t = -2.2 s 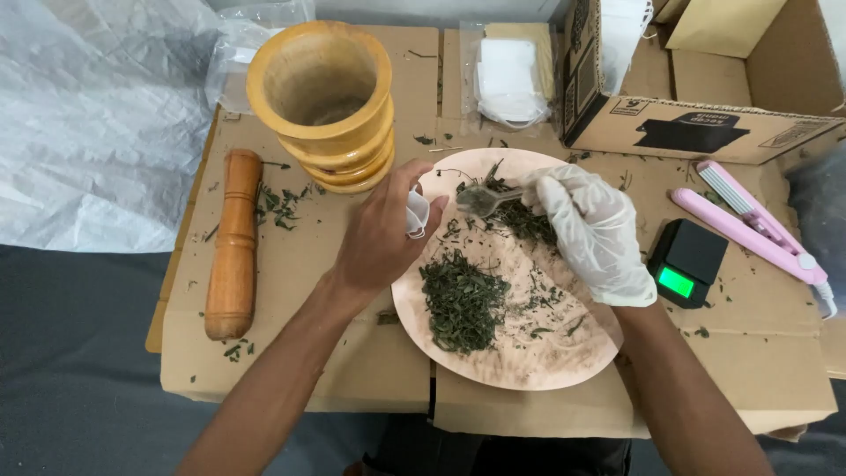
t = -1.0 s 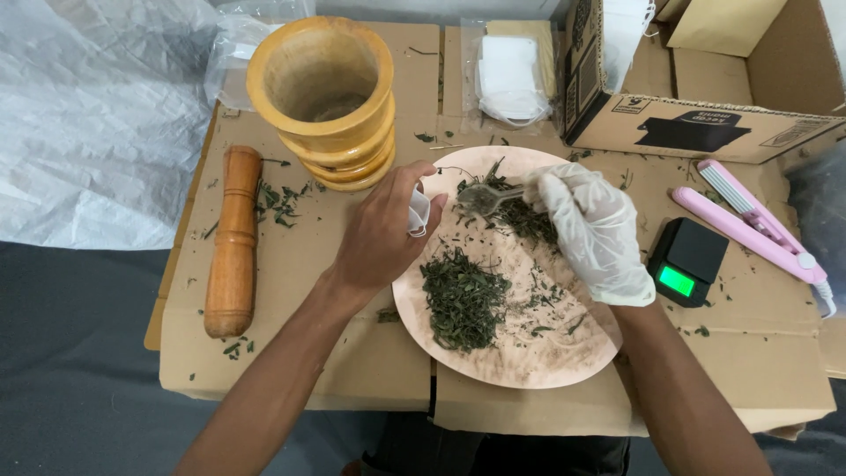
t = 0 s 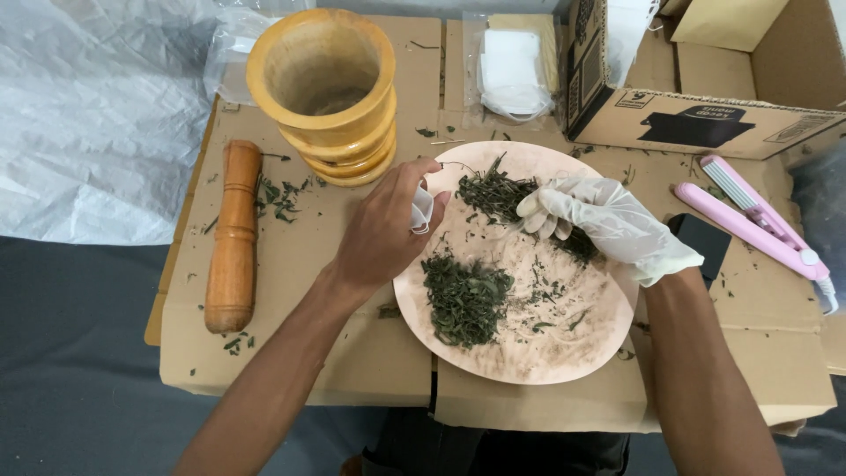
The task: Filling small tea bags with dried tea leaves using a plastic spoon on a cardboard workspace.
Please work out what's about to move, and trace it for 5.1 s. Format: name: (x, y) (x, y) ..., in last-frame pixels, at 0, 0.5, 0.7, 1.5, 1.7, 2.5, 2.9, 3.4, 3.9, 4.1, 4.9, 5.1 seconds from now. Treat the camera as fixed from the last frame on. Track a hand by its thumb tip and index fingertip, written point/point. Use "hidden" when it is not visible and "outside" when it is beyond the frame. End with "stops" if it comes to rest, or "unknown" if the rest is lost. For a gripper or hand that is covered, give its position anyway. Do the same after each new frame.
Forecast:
clear plastic spoon: (518, 216) (522, 220) (528, 211) (465, 200) (459, 202) (521, 161) (540, 155) (542, 220) (576, 240) (562, 242) (577, 191) (552, 186)
white drawstring tea bag: (420, 209) (423, 211) (424, 212) (432, 215) (430, 217) (443, 182) (444, 181) (449, 182) (433, 193) (438, 204) (443, 225) (445, 225)
left hand: (448, 194)/(440, 164) (448, 198)/(444, 170) (450, 198)/(446, 169) (450, 215)/(442, 163) (453, 217)/(444, 165) (420, 170)/(430, 159) (448, 199)/(439, 159) (447, 194)/(444, 184) (467, 228)/(438, 165) (473, 233)/(457, 179) (467, 252)/(467, 201) (467, 253)/(465, 198)
right hand: (533, 192)/(521, 214) (552, 174)/(541, 200) (563, 166)/(545, 186) (480, 214)/(461, 195) (469, 217)/(449, 205) (557, 157)/(531, 153) (604, 139)/(574, 139) (571, 227)/(557, 208) (611, 207)/(584, 225) (571, 207)/(550, 233) (653, 155)/(606, 171) (613, 151)/(574, 167)

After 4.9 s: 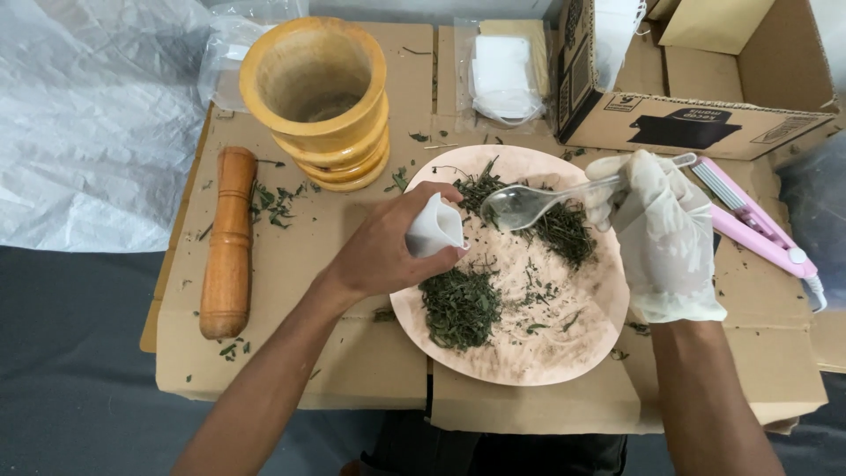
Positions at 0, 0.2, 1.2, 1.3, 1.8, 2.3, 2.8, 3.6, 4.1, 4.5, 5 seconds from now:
clear plastic spoon: (566, 193) (540, 188) (532, 243) (532, 254) (531, 274) (531, 274) (531, 274) hidden hidden hidden hidden
white drawstring tea bag: (435, 227) (437, 228) (428, 215) (427, 215) (429, 216) (423, 212) (427, 217) (533, 187) (519, 173) (534, 172) (532, 172)
left hand: (459, 254)/(458, 204) (460, 255)/(456, 201) (454, 239)/(449, 191) (449, 238)/(446, 189) (458, 237)/(445, 189) (452, 224)/(441, 184) (457, 229)/(446, 188) (515, 164)/(501, 186) (488, 157)/(495, 170) (508, 174)/(507, 177) (509, 181)/(500, 185)
right hand: (638, 156)/(593, 172) (599, 153)/(561, 169) (542, 245)/(534, 231) (542, 274)/(547, 237) (598, 301)/(611, 283) (706, 284)/(720, 255) (701, 290)/(722, 267) (558, 154)/(557, 138) (506, 220)/(511, 178) (498, 200)/(499, 170) (508, 210)/(507, 195)

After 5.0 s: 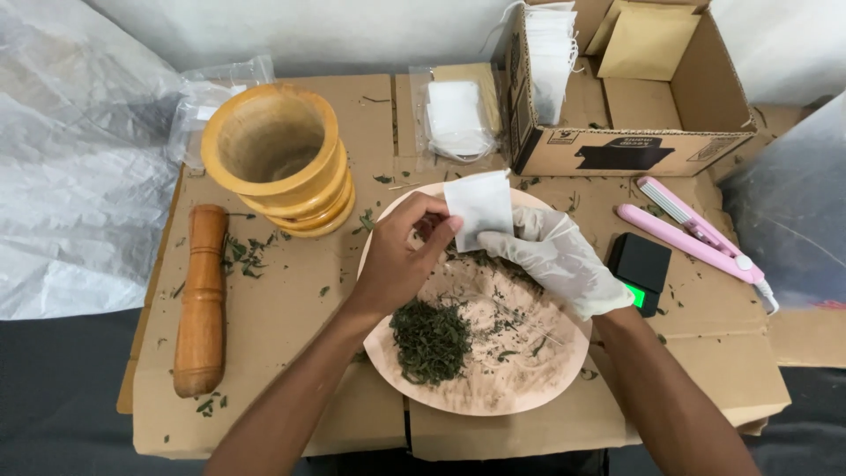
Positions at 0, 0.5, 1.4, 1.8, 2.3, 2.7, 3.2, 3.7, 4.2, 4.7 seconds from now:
white drawstring tea bag: (480, 210) (477, 220) (469, 224) (462, 224) (466, 228) (469, 234) (480, 216) (477, 216) (482, 214) (479, 208)
left hand: (460, 220)/(454, 224) (463, 225)/(453, 232) (461, 231)/(457, 218) (455, 221)/(452, 216) (451, 218)/(452, 218) (457, 223)/(458, 224) (473, 236)/(462, 223) (471, 235)/(461, 232) (476, 237)/(465, 230) (462, 225)/(459, 226)
right hand: (459, 248)/(459, 233) (447, 256)/(454, 234) (460, 238)/(463, 224) (456, 260)/(458, 243) (473, 243)/(472, 250) (466, 262)/(467, 245) (456, 258)/(458, 232) (450, 257)/(450, 227) (455, 252)/(453, 228) (448, 241)/(451, 211)

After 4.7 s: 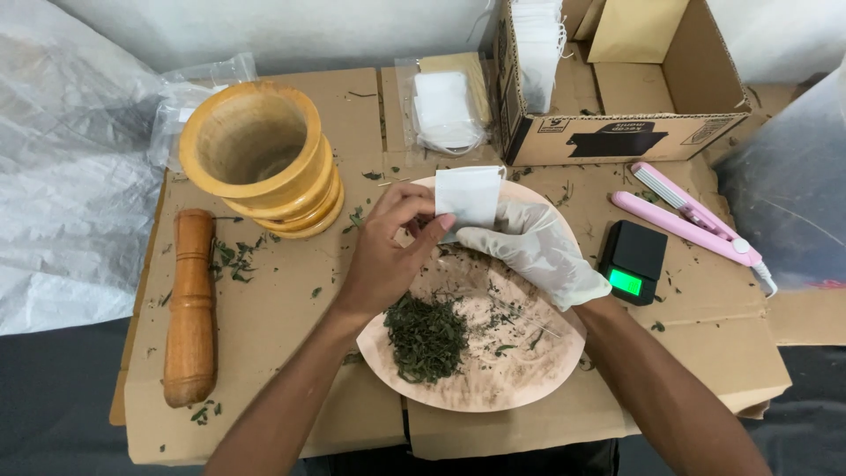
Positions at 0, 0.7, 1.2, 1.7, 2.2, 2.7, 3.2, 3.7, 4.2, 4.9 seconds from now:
white drawstring tea bag: (467, 201) (455, 211) (462, 203) (457, 190) (458, 205) (468, 224) (548, 203) (641, 226) (634, 229) (635, 230)
left hand: (449, 218)/(447, 220) (449, 222)/(446, 225) (461, 231)/(451, 230) (458, 230)/(448, 226) (455, 229)/(449, 224) (460, 239)/(454, 240) stops
right hand: (435, 236)/(438, 204) (442, 224)/(447, 211) (451, 218)/(459, 202) (453, 216)/(462, 199) (457, 215)/(469, 196) (462, 210)/(478, 201) (572, 174)/(577, 158) (677, 210)/(706, 187) (683, 218)/(725, 206) (661, 214)/(689, 211)

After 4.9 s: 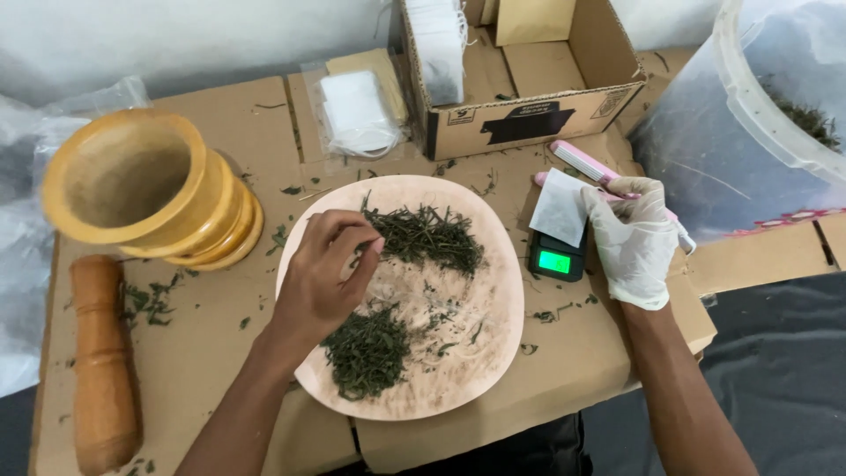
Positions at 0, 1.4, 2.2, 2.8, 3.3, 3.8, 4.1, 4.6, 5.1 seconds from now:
white drawstring tea bag: (562, 208) (463, 52) (449, 80) (442, 81) (444, 79) (441, 72) stops
left hand: (379, 240)/(378, 244) (455, 36)/(443, 37) (427, 68)/(427, 58) (409, 62)/(419, 59) (402, 59)/(420, 41) (428, 49)/(408, 13) (369, 92)/(362, 76) (345, 128)/(349, 124) (338, 124)/(345, 125)
right hand: (584, 189)/(609, 182) (477, 19)/(472, 10) (466, 57)/(477, 15) (451, 121)/(475, 100) (450, 124)/(473, 103) (457, 64)/(506, 77) (440, 103)/(457, 118) (379, 147)/(378, 132) (350, 143)/(366, 131)

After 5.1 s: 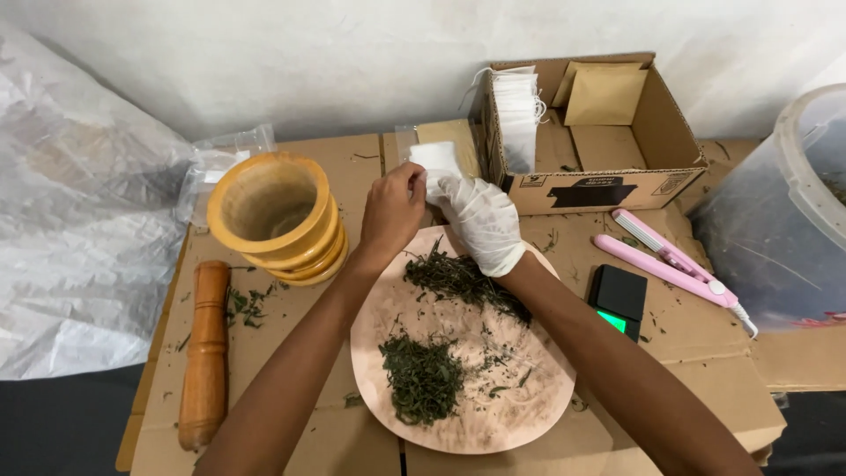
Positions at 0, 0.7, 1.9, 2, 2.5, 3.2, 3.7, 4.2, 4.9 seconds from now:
white drawstring tea bag: (436, 167) (436, 180) (457, 254) (457, 249) (459, 251) (453, 264) (454, 270) (448, 276) (446, 288)
left hand: (424, 178)/(428, 179) (433, 199)/(436, 165) (442, 271)/(455, 262) (438, 268)/(453, 260) (443, 278)/(453, 261) (435, 273)/(442, 266) (447, 276)/(447, 274) (436, 270)/(436, 272) (442, 274)/(448, 266)
right hand: (426, 194)/(442, 185) (435, 182)/(432, 183) (430, 280)/(428, 272) (437, 274)/(435, 263) (438, 271)/(439, 270) (455, 274)/(459, 269) (451, 277)/(459, 268) (461, 286)/(456, 275) (454, 283)/(452, 263)

